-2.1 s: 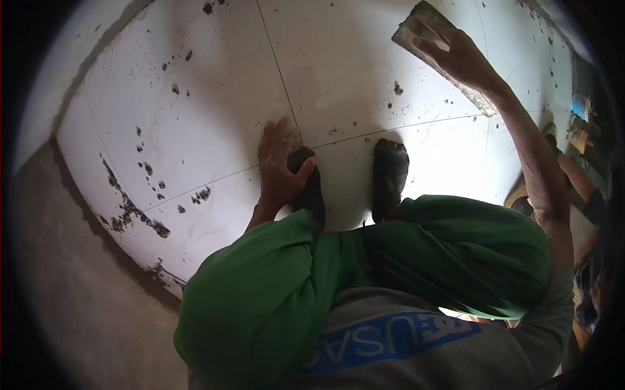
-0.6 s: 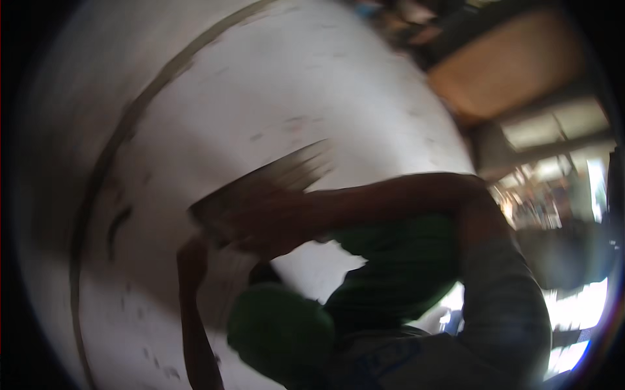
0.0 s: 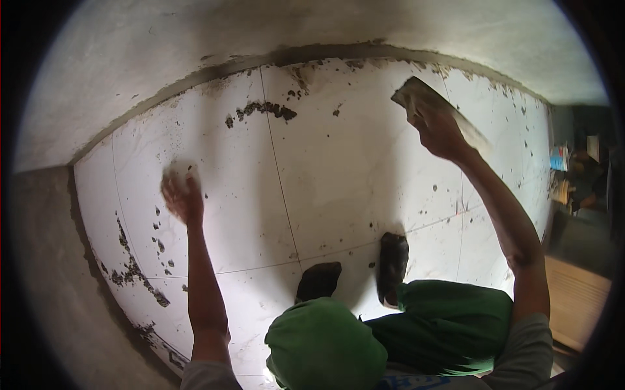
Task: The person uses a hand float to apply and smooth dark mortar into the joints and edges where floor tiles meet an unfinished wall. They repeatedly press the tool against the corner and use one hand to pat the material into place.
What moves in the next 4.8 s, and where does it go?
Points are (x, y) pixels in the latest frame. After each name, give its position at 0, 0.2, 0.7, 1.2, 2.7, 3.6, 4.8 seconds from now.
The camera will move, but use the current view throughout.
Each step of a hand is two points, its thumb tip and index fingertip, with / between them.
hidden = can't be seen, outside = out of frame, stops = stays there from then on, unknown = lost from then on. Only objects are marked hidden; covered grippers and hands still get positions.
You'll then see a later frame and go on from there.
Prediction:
rectangular hand float (trowel): (439, 112) (372, 48) (343, 18) (324, 36) (338, 41) (310, 42) (337, 64)
left hand: (187, 177)/(170, 169) (180, 182)/(158, 180) (174, 187)/(153, 196) stops
right hand: (410, 117)/(408, 106) (346, 66)/(344, 57) (326, 47)/(311, 36) (310, 58)/(299, 49) (326, 68)/(318, 58) (289, 73)/(280, 60) (321, 83)/(312, 72)

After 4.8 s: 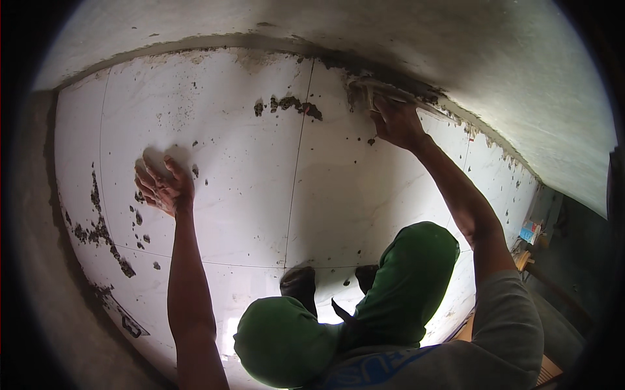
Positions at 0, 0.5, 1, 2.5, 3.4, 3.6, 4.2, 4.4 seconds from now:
rectangular hand float (trowel): (398, 97) (393, 62) (393, 56) (385, 66) (471, 100) (460, 84) (477, 102) (434, 76)
right hand: (373, 106)/(372, 93) (356, 81)/(357, 69) (354, 71)/(354, 61) (357, 80)/(349, 64) (446, 112)/(441, 95) (442, 104)/(438, 88) (442, 115)/(434, 93) (411, 96)/(409, 83)

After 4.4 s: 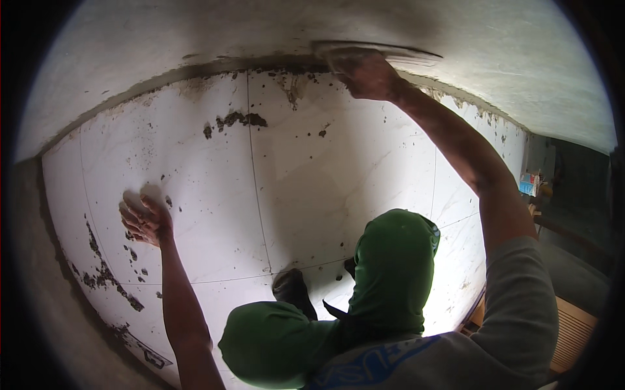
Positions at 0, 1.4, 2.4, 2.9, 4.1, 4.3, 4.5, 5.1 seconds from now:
rectangular hand float (trowel): (378, 52) (344, 50) (429, 66) (329, 58) (402, 62) (445, 73) (408, 65) (445, 70)
right hand: (359, 78)/(354, 66) (320, 75)/(300, 57) (403, 85)/(396, 71) (288, 83)/(290, 69) (373, 86)/(368, 77) (412, 89)/(405, 69) (386, 88)/(377, 70) (416, 88)/(411, 74)

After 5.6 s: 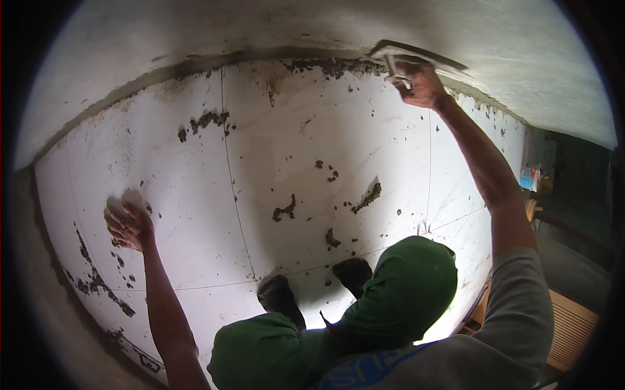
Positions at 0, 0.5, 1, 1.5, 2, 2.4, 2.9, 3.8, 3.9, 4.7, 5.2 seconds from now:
rectangular hand float (trowel): (418, 58) (392, 70) (370, 67) (323, 124) (362, 167) (403, 191) (438, 192) (395, 118) (370, 116) (246, 85) (342, 119)
left hand: (128, 198)/(109, 202) (126, 197)/(107, 203) (126, 196)/(108, 199) (127, 199)/(109, 203) (126, 198)/(108, 202) (142, 201)/(122, 197) (158, 216)/(141, 211) (193, 208)/(172, 194) (194, 208)/(173, 194) (189, 212)/(170, 203) (187, 219)/(173, 211)
right hand: (397, 81)/(393, 67) (364, 86)/(359, 75) (333, 87)/(330, 73) (293, 145)/(280, 125) (336, 185)/(334, 169) (377, 191)/(376, 186) (428, 178)/(428, 179) (357, 107)/(363, 96) (334, 115)/(337, 100) (192, 118)/(202, 107) (307, 106)/(311, 103)

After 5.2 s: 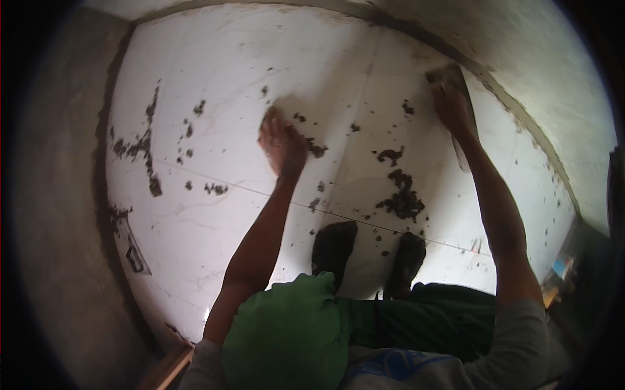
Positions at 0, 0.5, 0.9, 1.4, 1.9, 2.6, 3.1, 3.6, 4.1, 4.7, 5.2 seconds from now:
rectangular hand float (trowel): (457, 109) (461, 159) (404, 190) (487, 105) (465, 41) (410, 22) (357, 3) outside outside (308, 21) (344, 7)
left hand: (288, 124)/(279, 111) (296, 118)/(286, 105) (282, 118)/(270, 104) (221, 127)/(202, 121) (219, 128)/(200, 123) (219, 132)/(200, 126) (223, 132)/(203, 125) stops
right hand: (436, 86)/(437, 87) (439, 142)/(443, 145) (373, 201)/(380, 192) (450, 93)/(451, 80) (430, 41)/(431, 31) (366, 33)/(376, 31) (315, 16)/(324, 12) (293, 10)/(298, 1) (269, 10)/(278, 3) (263, 43)/(266, 32) (299, 19)/(303, 16)

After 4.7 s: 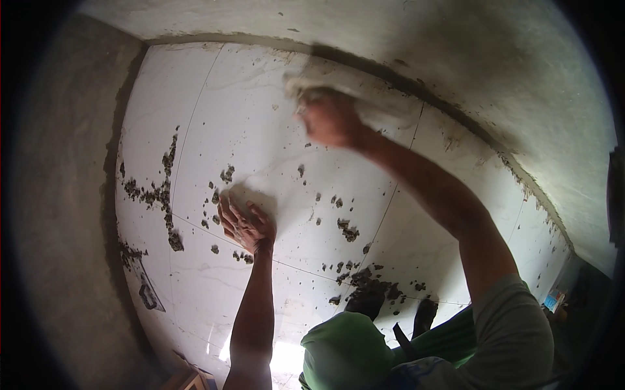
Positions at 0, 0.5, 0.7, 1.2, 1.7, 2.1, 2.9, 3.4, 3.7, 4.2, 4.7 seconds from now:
rectangular hand float (trowel): (347, 97) (380, 73) (419, 91) (490, 142) (530, 204) (446, 117) (316, 43) (422, 91) (320, 52) (412, 78) (536, 261)
left hand: (251, 202)/(229, 192) (250, 200)/(227, 192) (246, 202)/(224, 193) (234, 201)/(214, 193) (236, 200)/(216, 192) (203, 203)/(184, 201) (205, 202)/(186, 204) (204, 201)/(185, 203) (207, 197)/(187, 201) (202, 200)/(183, 202) (203, 194)/(181, 195)
right hand: (297, 118)/(300, 104) (333, 85)/(337, 80) (373, 94)/(378, 87) (459, 137)/(462, 127) (517, 193)/(521, 179) (409, 118)/(411, 102) (276, 59)/(280, 55) (383, 90)/(385, 69) (275, 66)/(279, 62) (367, 85)/(374, 78) (513, 256)/(518, 247)

